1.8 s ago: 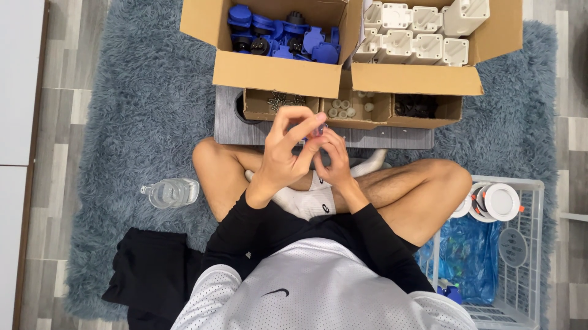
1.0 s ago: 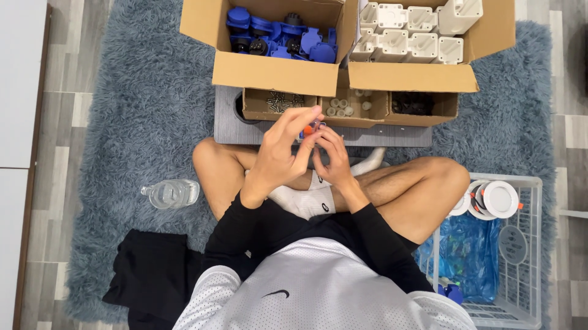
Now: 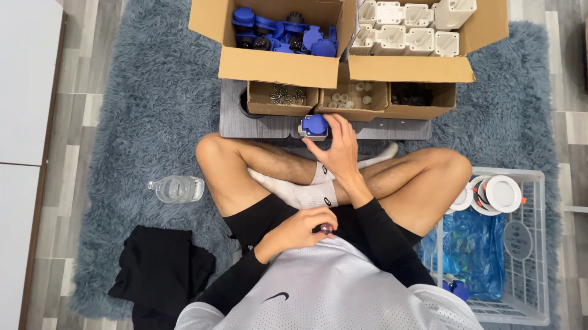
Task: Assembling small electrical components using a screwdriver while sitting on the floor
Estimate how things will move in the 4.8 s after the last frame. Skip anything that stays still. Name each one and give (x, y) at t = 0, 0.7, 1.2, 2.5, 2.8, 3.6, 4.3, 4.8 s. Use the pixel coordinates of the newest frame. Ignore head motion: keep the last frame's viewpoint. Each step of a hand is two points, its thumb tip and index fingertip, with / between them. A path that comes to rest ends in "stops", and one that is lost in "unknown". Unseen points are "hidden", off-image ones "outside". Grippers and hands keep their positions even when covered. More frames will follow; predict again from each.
orange-handled screwdriver: (324, 228) (307, 211) (296, 200) stops
assembled blue and white socket: (313, 127) (313, 127) (322, 152) (316, 169) (316, 170) (323, 168) stops
left hand: (332, 235)/(335, 229) (308, 231)/(311, 223) (297, 166)/(298, 155) (303, 166)/(311, 157) (312, 174)/(315, 156) (320, 186)/(316, 152) (319, 192)/(320, 157) (318, 187)/(320, 157)
right hand: (305, 138)/(324, 116) (301, 137)/(322, 116) (317, 162)/(339, 142) (317, 181)/(323, 157) (317, 183)/(325, 153) (322, 175)/(327, 153) (326, 176)/(329, 152) (321, 181)/(328, 154)

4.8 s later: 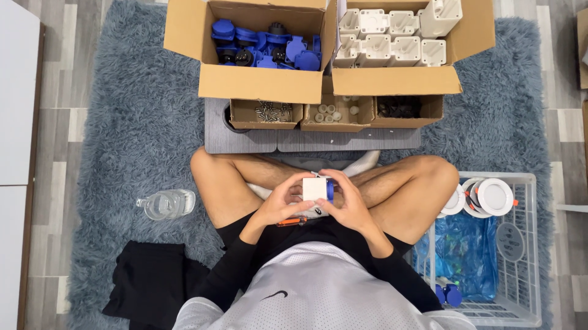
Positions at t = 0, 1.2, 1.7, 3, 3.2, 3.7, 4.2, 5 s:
assembled blue and white socket: (318, 189) (315, 191) (316, 190) (319, 193) (320, 189) (366, 203) (505, 253) (467, 280)
left hand: (313, 205)/(313, 174) (315, 206)/(315, 181) (312, 200)/(311, 170) (308, 191)/(313, 174) (306, 190)/(315, 178) (346, 222)/(353, 200) (357, 217)/(366, 200) (350, 216)/(358, 203)
right hand: (315, 201)/(321, 173) (322, 195)/(322, 176) (317, 205)/(323, 173) (319, 207)/(324, 181) (322, 207)/(325, 182) (358, 210)/(355, 190) (488, 260)/(510, 247) (459, 277)/(460, 275)

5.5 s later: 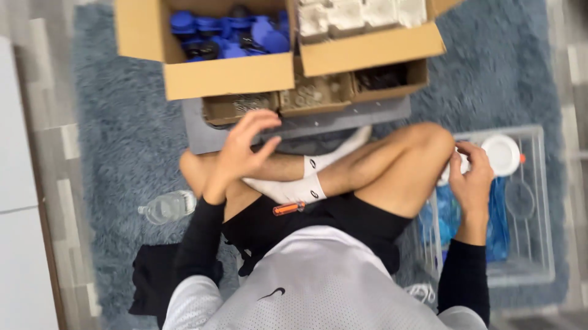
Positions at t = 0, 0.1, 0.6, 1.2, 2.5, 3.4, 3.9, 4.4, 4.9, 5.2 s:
blue flip-lid socket insert: (276, 42) (276, 42) (276, 42) (260, 19) (282, 148) (288, 128) (291, 126) (292, 125) (296, 122) (296, 122)
black rubber gasket: hidden hidden hidden hidden hidden hidden hidden hidden (333, 115) (304, 144)
left hand: (277, 142)/(279, 125) (259, 117)/(260, 97) (255, 26)/outside (263, 38)/(275, 17) (298, 161)/(294, 126) (295, 145)/(291, 115) (297, 143)/(292, 114) (296, 139)/(291, 115) (295, 141)/(285, 121) (294, 150)/(297, 149)
right hand: (456, 157)/(458, 146) (438, 141)/(443, 131) (402, 123)/(409, 119) (402, 121)/(409, 118) (358, 80)/(363, 86) (349, 68)/(370, 72) (357, 69)/(368, 65) (378, 71)/(370, 50) (341, 118)/(337, 109) (314, 147)/(310, 143)

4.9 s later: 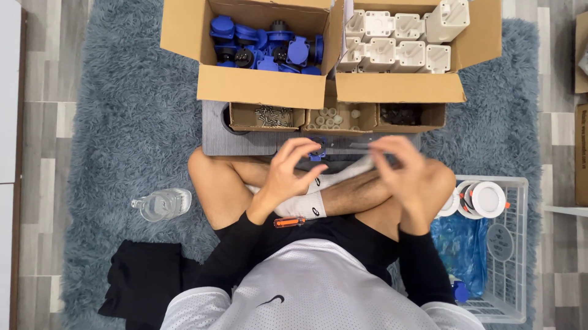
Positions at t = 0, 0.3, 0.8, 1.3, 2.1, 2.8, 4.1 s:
black rubber gasket: (365, 148) (333, 171) (325, 161) (320, 142) (318, 146) (318, 149) (313, 151)
left hand: (326, 166)/(321, 147) (324, 175)/(328, 174) (315, 165)/(318, 165) (311, 147)/(314, 147) (311, 152)/(314, 151) (311, 155)/(312, 155) (318, 166)/(298, 143)
right hand: (371, 152)/(370, 145) (339, 174)/(336, 171) (336, 164)/(333, 162) (330, 147)/(326, 146) (327, 152)/(325, 149) (328, 154)/(325, 155) (324, 158)/(322, 157)

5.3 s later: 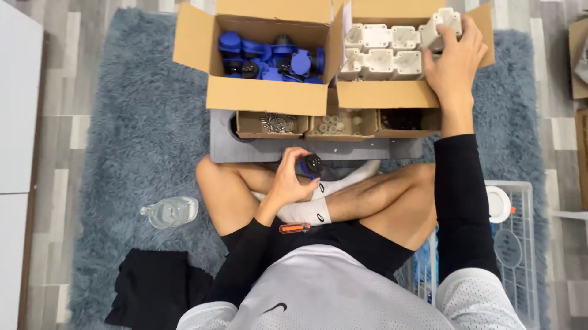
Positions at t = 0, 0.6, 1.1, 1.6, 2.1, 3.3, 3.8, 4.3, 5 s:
blue flip-lid socket insert: (309, 166) (310, 172) (307, 175) (307, 176) (323, 184) (325, 188) (326, 187) (323, 184) (307, 180)
white plastic socket housing: (441, 28) (433, 98) (352, 179) (335, 177) (330, 180) (333, 182) (334, 182) (333, 181) (314, 176)
left hand: (315, 179)/(307, 153) (313, 184)/(307, 161) (314, 190)/(309, 160) (317, 191)/(312, 161) (329, 198)/(326, 170) (327, 200)/(330, 175) (327, 199)/(328, 174) (326, 196)/(326, 173) (317, 179)/(314, 159)
right hand: (425, 49)/(438, 28) (425, 103)/(440, 96) (358, 185)/(348, 163) (328, 199)/(334, 185) (321, 197)/(326, 190) (324, 197)/(330, 170) (326, 196)/(330, 170) (325, 193)/(329, 169) (313, 187)/(315, 168)

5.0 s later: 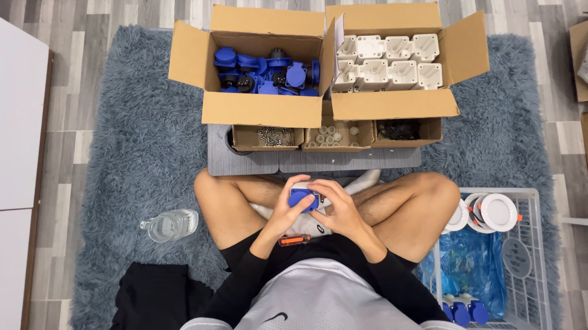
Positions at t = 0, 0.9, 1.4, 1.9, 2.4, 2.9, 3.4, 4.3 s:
blue flip-lid socket insert: (302, 199) (286, 195) (288, 195) (287, 192) (287, 190) (290, 192) (290, 192) (296, 198)
white plastic socket housing: (309, 194) (298, 192) (300, 191) (298, 187) stops
small white plastic cap: hidden hidden hidden (336, 149) (315, 190) stops
left hand: (312, 197)/(308, 178) (292, 187)/(293, 178) (294, 187)/(295, 177) (294, 183)/(294, 175) (293, 182)/(293, 173) (298, 185)/(296, 174) (298, 185)/(297, 174) (312, 199)/(301, 179)
right hand: (308, 206)/(309, 186) (321, 132)/(328, 140) (324, 126)/(332, 130) (337, 154)/(329, 144) (313, 199)/(316, 191) (315, 195)/(311, 190) (313, 195)/(311, 190) (316, 190)/(314, 184)

